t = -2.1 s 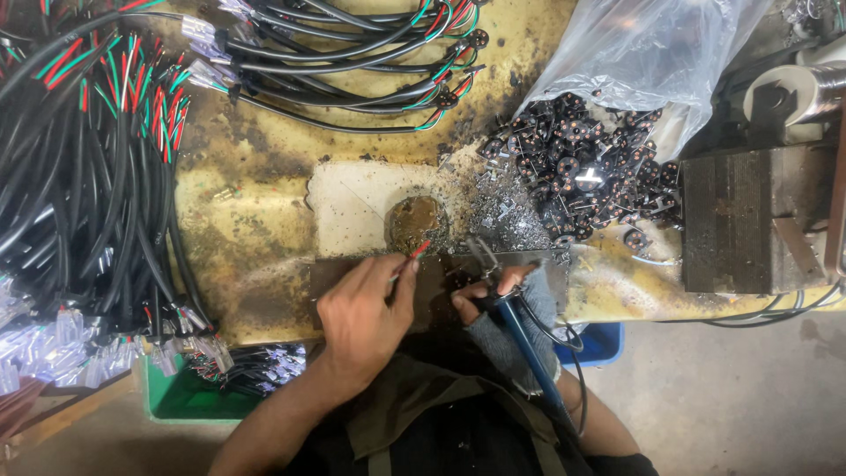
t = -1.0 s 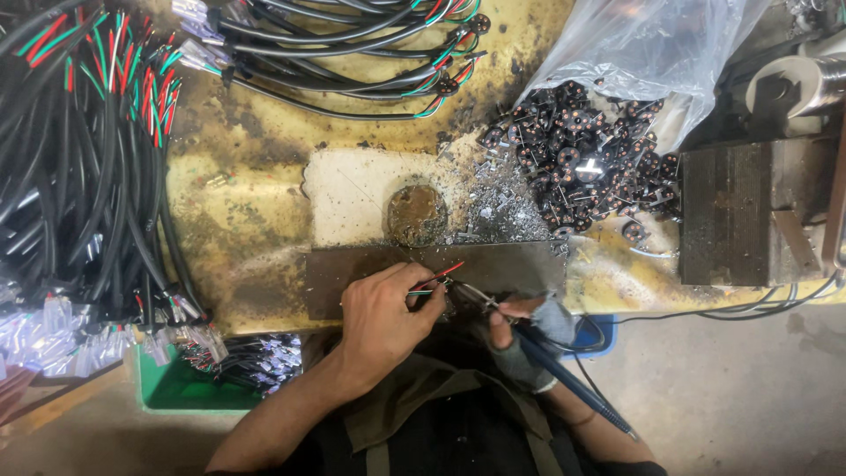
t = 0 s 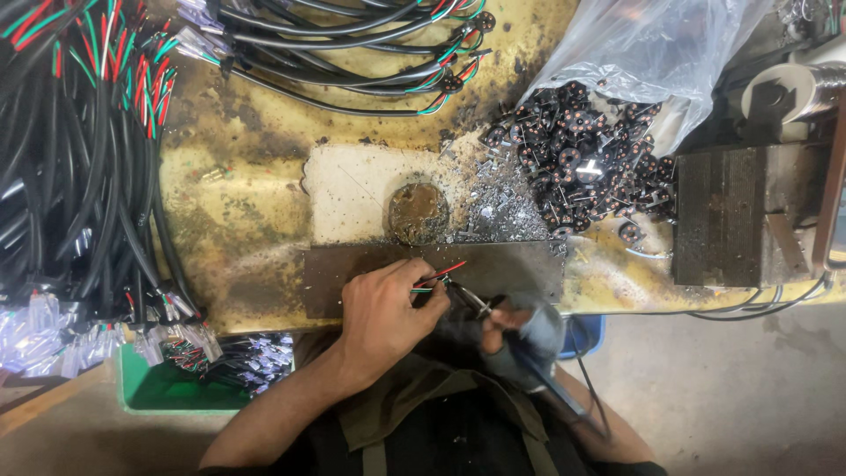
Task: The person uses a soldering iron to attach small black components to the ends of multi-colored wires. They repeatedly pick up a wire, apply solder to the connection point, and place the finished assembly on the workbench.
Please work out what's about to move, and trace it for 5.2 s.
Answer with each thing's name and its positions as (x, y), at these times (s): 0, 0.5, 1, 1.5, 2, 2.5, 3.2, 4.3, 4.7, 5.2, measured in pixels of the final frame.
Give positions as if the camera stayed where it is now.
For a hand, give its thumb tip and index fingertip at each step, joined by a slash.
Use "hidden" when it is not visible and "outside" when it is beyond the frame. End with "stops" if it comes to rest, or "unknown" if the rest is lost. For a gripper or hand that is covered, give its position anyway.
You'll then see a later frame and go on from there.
blue-handled soldering iron: (527, 357) (526, 359) (527, 354) (501, 327) (517, 331) (508, 327) (508, 326) (481, 330) (489, 332) (515, 355)
black cable with colored wires: (416, 286) (418, 286) (417, 286) (419, 291) (417, 294) (408, 301) (396, 254) (405, 311) (412, 297) (415, 304)
left hand: (440, 289)/(430, 279) (440, 291)/(430, 282) (441, 288)/(430, 280) (449, 290)/(423, 284) (438, 297)/(428, 284) (440, 290)/(432, 279) (416, 244)/(401, 248) (440, 303)/(436, 300) (429, 292)/(418, 290) (430, 294)/(420, 290)
right hand: (490, 322)/(499, 314) (487, 324)/(502, 321) (493, 316)/(513, 307) (447, 290)/(474, 286) (457, 298)/(485, 292) (454, 280)/(470, 285) (451, 289)/(459, 292) (438, 312)/(463, 290) (446, 304)/(470, 281) (479, 307)/(488, 310)

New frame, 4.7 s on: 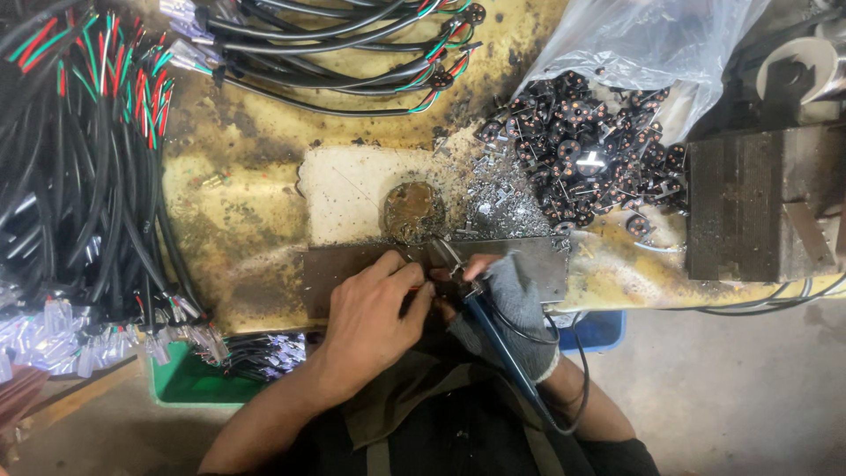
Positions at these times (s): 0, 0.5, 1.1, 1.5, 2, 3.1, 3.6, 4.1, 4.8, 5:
blue-handled soldering iron: (489, 331) (519, 353) (511, 364) (530, 357) (514, 364) (551, 282) (535, 297) (544, 283) (495, 317) (495, 317)
black cable with colored wires: (411, 296) (416, 303) (418, 306) (419, 305) (417, 306) (413, 302) (413, 298) (414, 297) (415, 302) (360, 311)
small round black component: hidden hidden hidden hidden hidden hidden hidden (516, 249) (460, 277) (459, 276)
left hand: (427, 291)/(417, 289) (428, 293)/(418, 289) (433, 293)/(420, 291) (432, 293)/(419, 293) (433, 291)/(418, 294) (430, 291)/(415, 295) (433, 290)/(416, 294) (431, 293)/(416, 294) (432, 295)/(417, 293) (388, 312)/(375, 285)
right hand: (446, 303)/(469, 279) (482, 305)/(491, 308) (483, 319)/(491, 324) (488, 323)/(495, 318) (486, 316)/(496, 319) (524, 261)/(535, 250) (525, 243)/(525, 243) (523, 260)/(530, 225) (443, 278)/(471, 265) (444, 279)/(468, 274)

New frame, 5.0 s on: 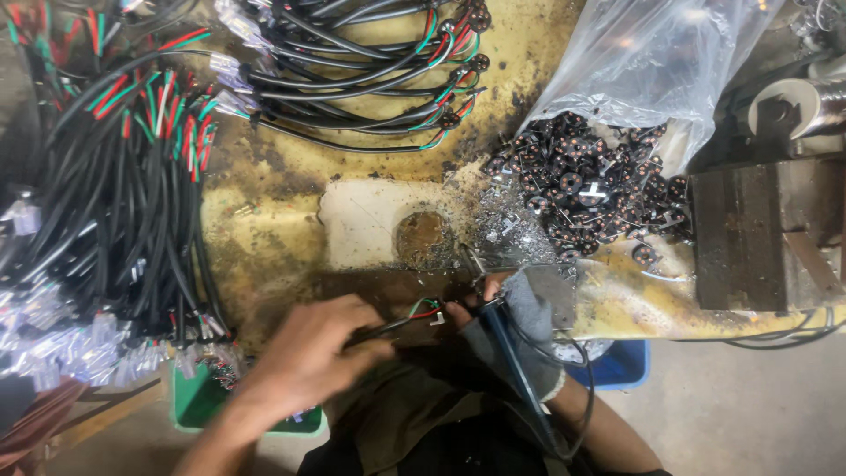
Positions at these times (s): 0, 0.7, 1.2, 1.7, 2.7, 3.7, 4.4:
blue-handled soldering iron: (505, 344) (511, 340) (546, 334) (538, 332) (524, 340) (496, 343) (531, 385)
black cable with colored wires: (373, 333) (337, 111) stops
black cable with colored wires: hidden (127, 202) (450, 320) (442, 325) (411, 335) (401, 286) (425, 319)
small round black component: (436, 311) (396, 15) (396, 15) (396, 15) (396, 15) hidden hidden
small round black component: (469, 301) (450, 300) stops
left hand: (399, 333)/(387, 307) (136, 242)/(124, 242) (453, 333)/(437, 341) (457, 329)/(437, 340) (443, 335)/(439, 327) (421, 276)/(407, 280) (449, 314)/(438, 306)
right hand: (455, 305)/(478, 300) (462, 310)/(490, 297) (488, 309)/(521, 290) (472, 316)/(510, 284) (462, 315)/(488, 294) (454, 320)/(483, 293) (492, 343)/(502, 331)

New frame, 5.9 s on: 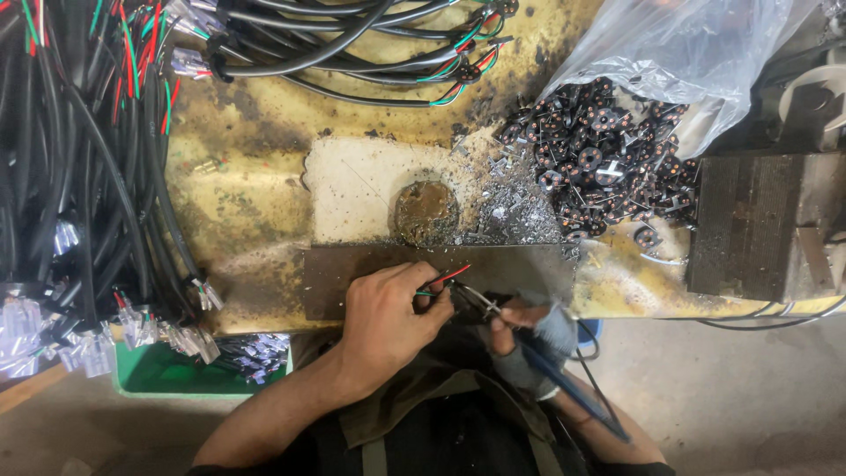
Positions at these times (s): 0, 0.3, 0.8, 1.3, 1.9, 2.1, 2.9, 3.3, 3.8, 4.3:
blue-handled soldering iron: (539, 360) (542, 356) (542, 359) (522, 315) (506, 335) (518, 334) (528, 322) (524, 327) (493, 331) (498, 336)
black cable with colored wires: (423, 292) (423, 293) (424, 293) (423, 292) (410, 296) (411, 306) (424, 309) (394, 256) (424, 304) (409, 316)
small round black component: (449, 283) (449, 283) (449, 283) (449, 283) hidden hidden hidden (426, 262) (447, 283) (447, 280)
left hand: (447, 294)/(437, 285) (448, 294)/(435, 287) (447, 293)/(435, 286) (447, 295)/(436, 285) (445, 295)/(445, 274) (451, 288)/(451, 271) (457, 295)/(449, 291) (415, 240)/(402, 246) (440, 286)/(434, 297) (447, 323)/(450, 317)
right hand: (498, 316)/(512, 310) (500, 304)/(506, 299) (499, 328)/(510, 322) (477, 289)/(497, 273) (467, 299)/(484, 300) (466, 291)/(501, 284) (462, 291)/(504, 276) (458, 295)/(498, 279) (480, 297)/(483, 287) (476, 288)/(478, 299)

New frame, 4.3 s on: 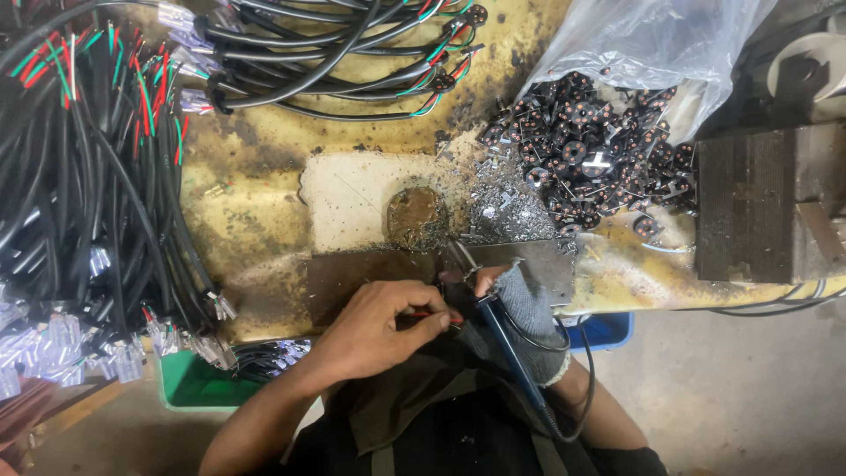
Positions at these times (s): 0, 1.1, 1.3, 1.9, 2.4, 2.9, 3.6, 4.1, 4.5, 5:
blue-handled soldering iron: (501, 335) (548, 368) (522, 373) (535, 373) (554, 356) (563, 279) (552, 271) (505, 319) (511, 320) (534, 322)
black cable with colored wires: (408, 317) (424, 305) (425, 304) (424, 305) (424, 305) (425, 304) (429, 306) (427, 305) (315, 183) (311, 65)
small round black component: (447, 282) (446, 285) (446, 285) (446, 285) (446, 285) (446, 285) (447, 285) (443, 281) (439, 93) outside
small round black component: hidden hidden hidden hidden hidden hidden (511, 251) (474, 280) (464, 273) (451, 281)
left hand: (445, 323)/(449, 317) (443, 296)/(431, 295) (445, 295)/(431, 295) (447, 294)/(431, 297) (446, 293)/(428, 296) (446, 295)/(428, 298) (444, 294)/(431, 293) (445, 292)/(425, 283) (300, 252)/(301, 211) (230, 269)/(235, 252)
right hand: (476, 288)/(480, 299) (499, 318)/(508, 318) (495, 334)/(505, 332) (503, 318)/(507, 319) (508, 315)/(519, 309) (521, 230)/(511, 237) (519, 261)/(535, 224) (461, 281)/(492, 265) (457, 282)/(488, 264) (510, 308)/(505, 273)

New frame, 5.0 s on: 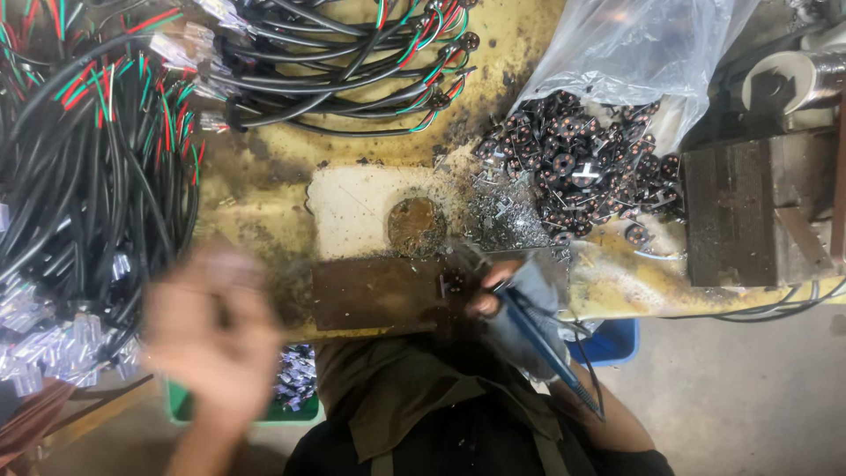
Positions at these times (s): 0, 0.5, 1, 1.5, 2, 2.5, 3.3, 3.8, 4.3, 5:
blue-handled soldering iron: (527, 324) (539, 329) (531, 329) (519, 336) (517, 334) (525, 330) (544, 354) (526, 362) (541, 366) (533, 363)
black cable with colored wires: (227, 297) (428, 313) (435, 322) (405, 314) (406, 312) (385, 274) (412, 311) (411, 311) (420, 307) (420, 307)
left hand: (241, 272)/(245, 255) (451, 315)/(447, 312) (455, 325)/(447, 314) (434, 297)/(428, 289) (427, 295)/(421, 285) (402, 257)/(397, 252) (434, 307)/(430, 293) stops
right hand: (504, 311)/(500, 278) (476, 296)/(512, 278) (464, 318)/(503, 279) (465, 308)/(489, 290) (459, 307)/(486, 287) (470, 303)/(501, 284) (491, 313)/(508, 300) (475, 337)/(493, 332) (494, 327)/(500, 320) (488, 327)/(511, 312)

